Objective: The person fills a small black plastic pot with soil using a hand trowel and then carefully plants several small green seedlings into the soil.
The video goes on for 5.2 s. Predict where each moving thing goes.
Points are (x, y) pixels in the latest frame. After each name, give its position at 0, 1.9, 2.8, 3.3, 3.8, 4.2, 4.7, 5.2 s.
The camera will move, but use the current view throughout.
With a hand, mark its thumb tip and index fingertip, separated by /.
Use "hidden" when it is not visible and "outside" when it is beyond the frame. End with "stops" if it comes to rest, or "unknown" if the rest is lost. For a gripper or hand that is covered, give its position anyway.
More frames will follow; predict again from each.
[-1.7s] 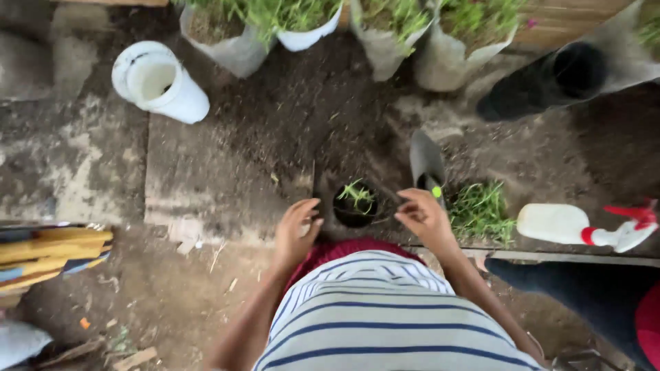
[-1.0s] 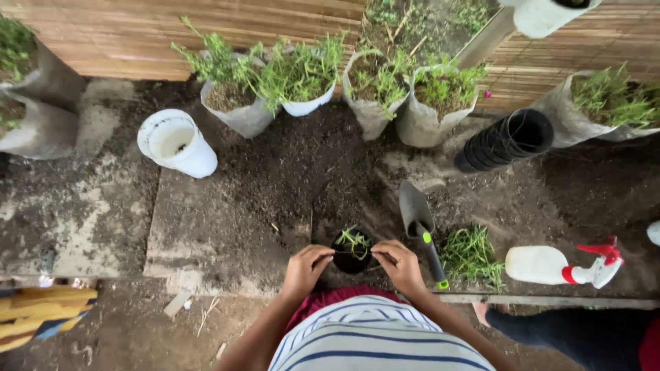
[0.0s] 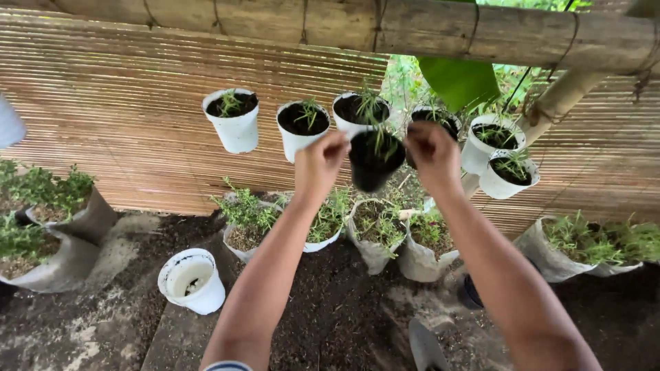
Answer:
small black plastic pot with wire hanger: (517, 273) (517, 273) (521, 269) (490, 286) (449, 308) (415, 356) (392, 334) outside
small black plastic pot with wire hanger: hidden hidden hidden hidden (433, 321) (404, 363) (382, 340) outside
left hand: (348, 148)/(349, 142) outside outside outside outside/(386, 292) outside/(394, 324) (397, 369)/(369, 310) outside/(377, 349)
right hand: (403, 145)/(409, 137) outside (567, 219)/(557, 212) unknown

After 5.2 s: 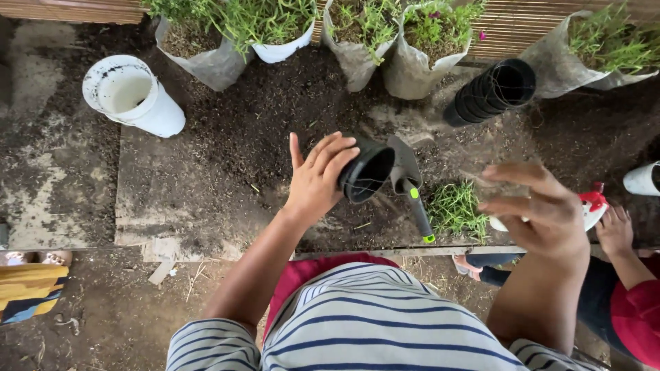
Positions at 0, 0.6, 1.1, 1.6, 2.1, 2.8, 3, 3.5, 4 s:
small black plastic pot with wire hanger: (370, 172) (365, 184) (455, 197) (380, 192) (353, 208) (353, 208) (353, 208) (311, 216) (314, 201)
small black plastic pot with wire hanger: (358, 171) (354, 186) (277, 177) (207, 174) (210, 186) stops
gray hand trowel with black and green handle: (410, 187) (410, 187) (410, 187) (410, 187) (410, 187) (413, 175) (410, 190) (385, 219) (359, 168)
left hand: (356, 178)/(354, 150) (349, 205)/(351, 159) (296, 193)/(262, 163) (240, 182)/(172, 173) (241, 195)/(174, 195) (355, 240)/(325, 186) (352, 224)/(333, 179) (289, 217)/(282, 197) (301, 210)/(289, 192)
right hand: (495, 198)/(484, 207) (486, 195)/(478, 189) (573, 188)/(571, 195) (428, 179)/(431, 178) (420, 188)/(416, 180) (423, 209)/(435, 197) (426, 213)/(431, 212) (408, 230)/(411, 224) (380, 162)/(378, 176)

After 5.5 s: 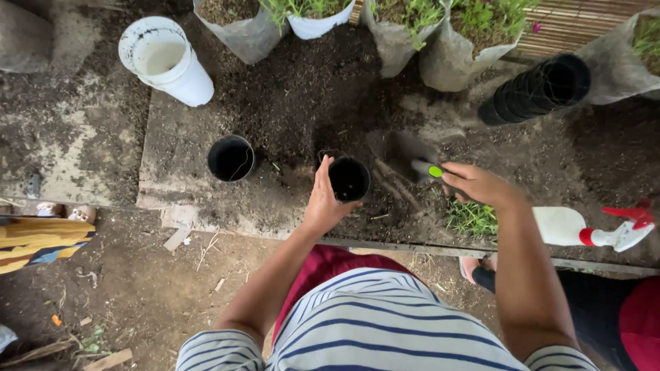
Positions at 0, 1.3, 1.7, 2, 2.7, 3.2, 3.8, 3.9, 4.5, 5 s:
gray hand trowel with black and green handle: (421, 165) (427, 133) (444, 146) (427, 165) (423, 156) (400, 181) (403, 170) (392, 160) (415, 178) (393, 191)
right hand: (448, 177)/(440, 168) (436, 155)/(443, 140) (465, 179)/(462, 157) (448, 184)/(440, 172) (444, 168)/(437, 171) (432, 200)/(428, 183) (423, 186)/(423, 182) (408, 172)/(410, 168) (448, 190)/(440, 182) (418, 208)/(419, 197)

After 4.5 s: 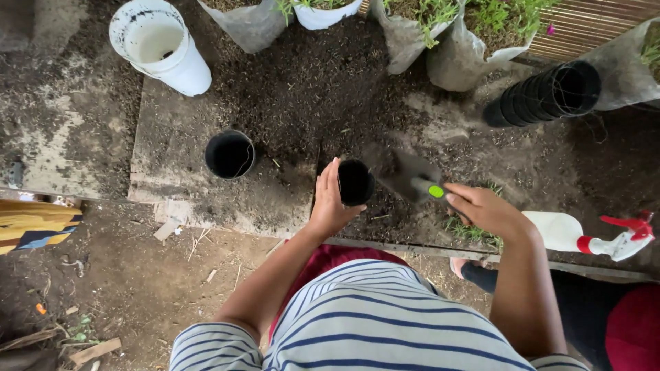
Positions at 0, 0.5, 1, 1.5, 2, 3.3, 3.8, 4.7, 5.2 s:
gray hand trowel with black and green handle: (420, 182) (398, 195) (417, 177) (449, 108) (435, 110) (421, 129) (417, 109) (455, 259) (447, 238)
right hand: (452, 195)/(444, 186) (422, 213)/(422, 201) (436, 192)/(445, 182) (456, 131)/(465, 117) (444, 131)/(454, 117) (438, 147)/(443, 129) (432, 129)/(437, 112) (469, 284)/(470, 272) unknown

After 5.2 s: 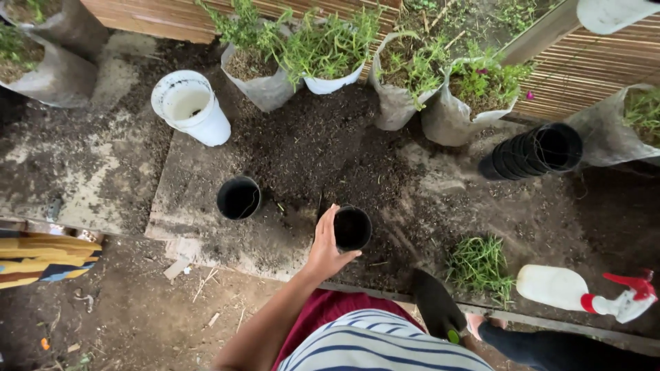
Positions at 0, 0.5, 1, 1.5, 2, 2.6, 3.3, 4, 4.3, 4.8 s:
gray hand trowel with black and green handle: (448, 287) (437, 262) (425, 235) (416, 214) (405, 233) (420, 183) (415, 204) (414, 233) (400, 242) (431, 233)

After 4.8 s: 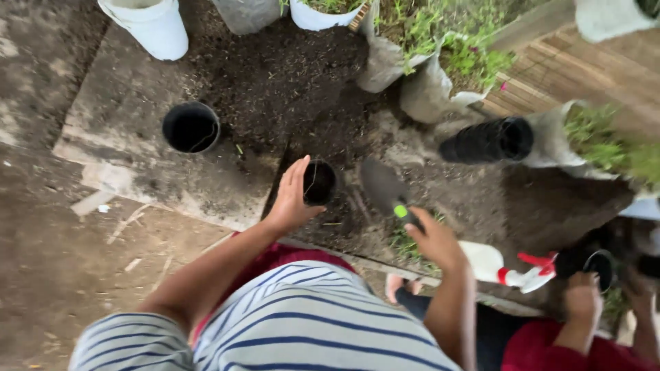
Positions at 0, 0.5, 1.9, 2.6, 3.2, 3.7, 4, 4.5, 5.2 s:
small black plastic pot with wire hanger: (318, 182) (321, 182) (322, 186) (321, 185) (318, 183) (315, 186) (301, 193) (306, 193) (310, 181)
gray hand trowel with black and green handle: (392, 201) (368, 173) (381, 201) (362, 173) (366, 199) (337, 164) (397, 194) (372, 231) (372, 186)
left hand: (323, 209)/(307, 154) (325, 208)/(310, 156) (328, 212)/(308, 162) (327, 211)/(307, 159) (322, 209)/(307, 158) (321, 211)/(304, 159) (306, 220)/(287, 166) (309, 219)/(296, 169) (314, 206)/(297, 153)
right hand: (407, 225)/(409, 210) (383, 193)/(379, 184) (401, 221)/(397, 208) (380, 194)/(378, 185) (396, 219)/(385, 200) (367, 198)/(360, 173) (429, 223)/(426, 205) (385, 254)/(384, 251) (383, 207)/(388, 203)

